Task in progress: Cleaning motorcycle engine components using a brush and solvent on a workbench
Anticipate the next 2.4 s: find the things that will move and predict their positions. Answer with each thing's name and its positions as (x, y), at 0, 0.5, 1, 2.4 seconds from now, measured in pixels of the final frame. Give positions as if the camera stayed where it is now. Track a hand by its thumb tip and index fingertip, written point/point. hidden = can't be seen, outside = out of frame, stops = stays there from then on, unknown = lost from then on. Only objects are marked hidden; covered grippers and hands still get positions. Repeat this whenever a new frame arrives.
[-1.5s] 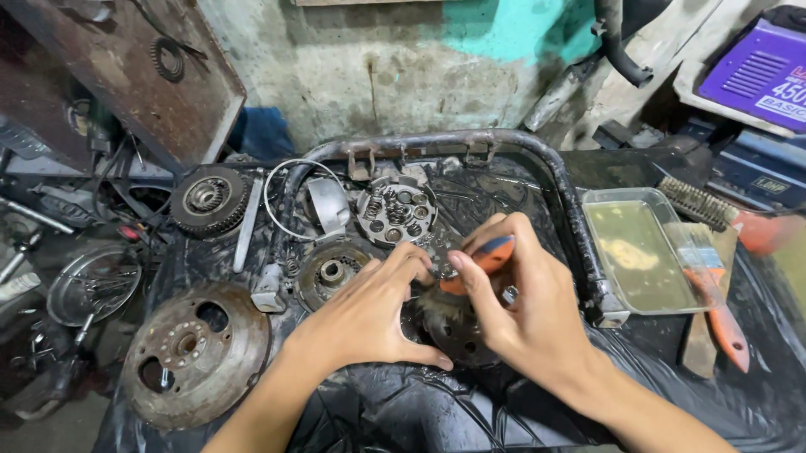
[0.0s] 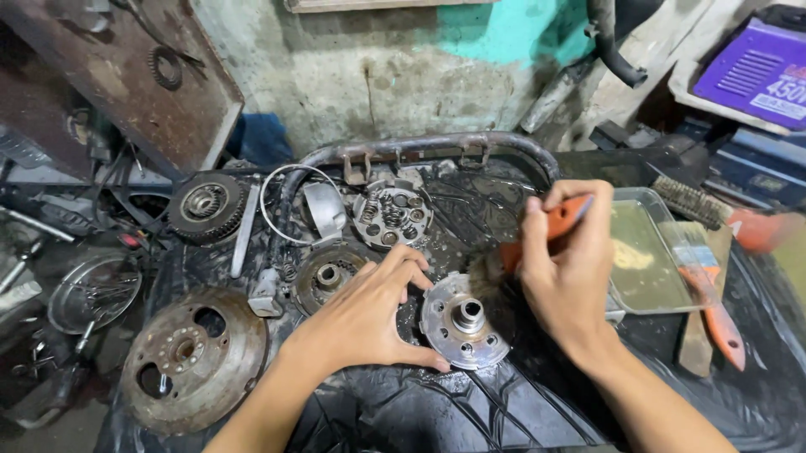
orange-handled paintbrush with dirty bristles: (531, 240) (506, 252) stops
right hand: (537, 203)/(551, 207) (511, 230)/(528, 230) (515, 232)/(532, 233) (513, 225)/(526, 222)

